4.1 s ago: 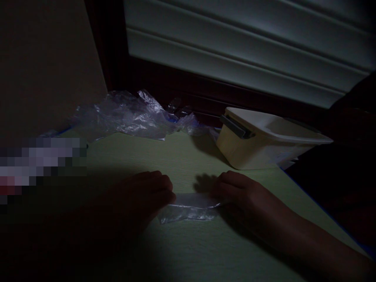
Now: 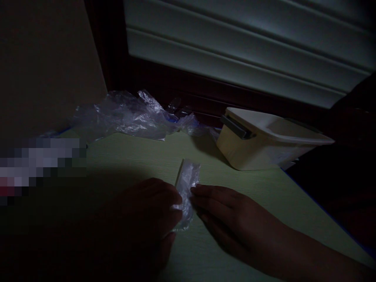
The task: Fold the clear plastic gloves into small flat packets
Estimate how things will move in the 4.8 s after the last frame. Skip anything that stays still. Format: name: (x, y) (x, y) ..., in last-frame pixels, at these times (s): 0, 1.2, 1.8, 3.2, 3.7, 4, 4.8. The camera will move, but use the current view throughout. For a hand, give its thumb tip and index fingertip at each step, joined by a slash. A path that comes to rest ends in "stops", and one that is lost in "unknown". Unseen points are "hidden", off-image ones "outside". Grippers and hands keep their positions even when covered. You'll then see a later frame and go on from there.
clear plastic glove: (186, 194) (185, 199) (185, 187) (182, 183) (184, 185) (185, 184) (189, 192)
right hand: (203, 213)/(185, 208) (196, 213)/(196, 218) (192, 213)/(191, 210) (190, 205)/(181, 195) (195, 204)/(184, 195) (198, 198)/(190, 201) (196, 205)/(188, 197)

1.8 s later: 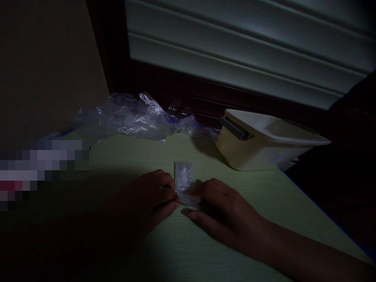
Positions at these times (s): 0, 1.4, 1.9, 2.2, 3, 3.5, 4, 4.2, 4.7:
clear plastic glove: (185, 186) (182, 182) (184, 185) (185, 183) (189, 191) (182, 199) (177, 201) (178, 200) (182, 198)
left hand: (175, 197)/(174, 208) (179, 192)/(181, 202) (177, 196)/(181, 197) (174, 201)/(182, 195) (173, 196)/(181, 199) (171, 188)/(181, 177) (173, 183)/(169, 188) (173, 187)/(158, 199) (175, 193)/(164, 199)
right hand: (192, 211)/(191, 209) (190, 204)/(181, 194) (194, 203)/(184, 194) (197, 197)/(190, 200) (195, 204)/(188, 196) (198, 205)/(189, 193) (190, 227)/(180, 213) (191, 228)/(182, 215) (196, 213)/(189, 199)

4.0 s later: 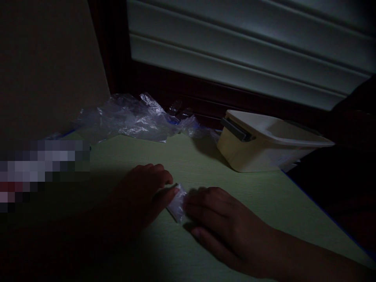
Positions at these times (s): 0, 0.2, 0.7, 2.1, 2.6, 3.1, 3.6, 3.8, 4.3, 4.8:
clear plastic glove: (178, 203) (179, 203) (183, 200) (189, 204) (192, 194) (254, 133) hidden hidden hidden hidden
left hand: (173, 185)/(170, 189) (174, 189)/(158, 201) (176, 195)/(164, 202) unknown
right hand: (191, 231)/(181, 216) (192, 232)/(182, 218) (197, 216)/(190, 202) (196, 207)/(196, 201) (198, 189)/(196, 194) (273, 130)/(277, 127) (250, 123)/(247, 125) (251, 120)/(252, 131) (250, 104)/(246, 108) (181, 165)/(179, 158)

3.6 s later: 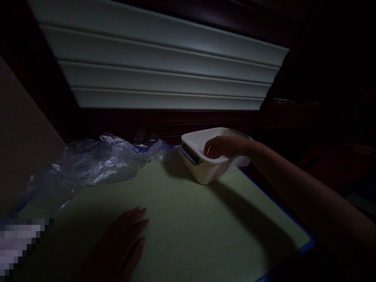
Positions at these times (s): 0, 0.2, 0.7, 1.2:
left hand: (137, 241)/(150, 222) (139, 241)/(149, 223) (138, 239)/(150, 226) (134, 220)/(138, 209)
right hand: (201, 146)/(201, 146) (202, 143)/(205, 151) (191, 140)/(190, 143) (154, 201)/(153, 192)

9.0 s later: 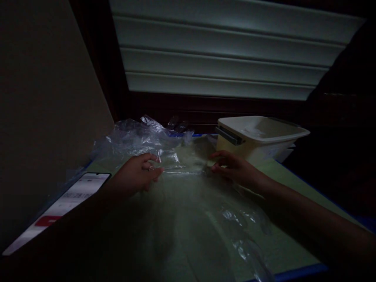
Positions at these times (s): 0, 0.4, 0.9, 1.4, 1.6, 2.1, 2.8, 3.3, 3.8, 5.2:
clear plastic glove: (197, 205) (197, 211) (194, 212) (194, 205) (188, 197) (192, 194) (196, 191) (201, 190) (199, 189) (197, 188)
left hand: (164, 167)/(161, 165) (155, 172)/(157, 152) (178, 200)/(180, 177) (179, 193)/(177, 174) (176, 187)/(171, 171) (172, 183)/(174, 173) (177, 188)/(177, 177) (176, 187)/(178, 178) (168, 196)/(179, 194) (164, 176)/(169, 177)
right hand: (210, 168)/(207, 160) (215, 166)/(208, 159) (193, 227)/(185, 187) (209, 199)/(204, 175) (204, 197)/(200, 174) (212, 181)/(210, 175) (201, 211)/(194, 205) (195, 225)/(193, 225) (198, 190)/(202, 195) (198, 204)/(190, 203)

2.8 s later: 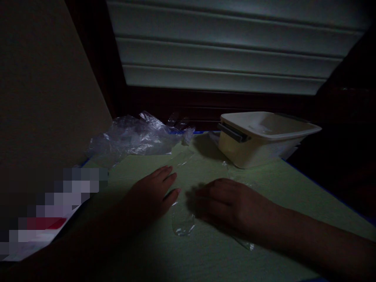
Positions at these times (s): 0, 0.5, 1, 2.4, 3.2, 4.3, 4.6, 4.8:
left hand: (176, 188)/(177, 177) (176, 187)/(178, 177) (166, 197)/(178, 195) (163, 175)/(168, 176) (173, 201)/(178, 206) (180, 208)/(188, 206) (183, 200)/(185, 207) (183, 197)/(184, 207)
right hand: (202, 214)/(194, 208) (195, 229)/(193, 229) (199, 192)/(203, 196) (199, 207)/(191, 204) (204, 193)/(207, 202) (208, 222)/(209, 232) (203, 206)/(211, 213) (215, 187)/(206, 199)

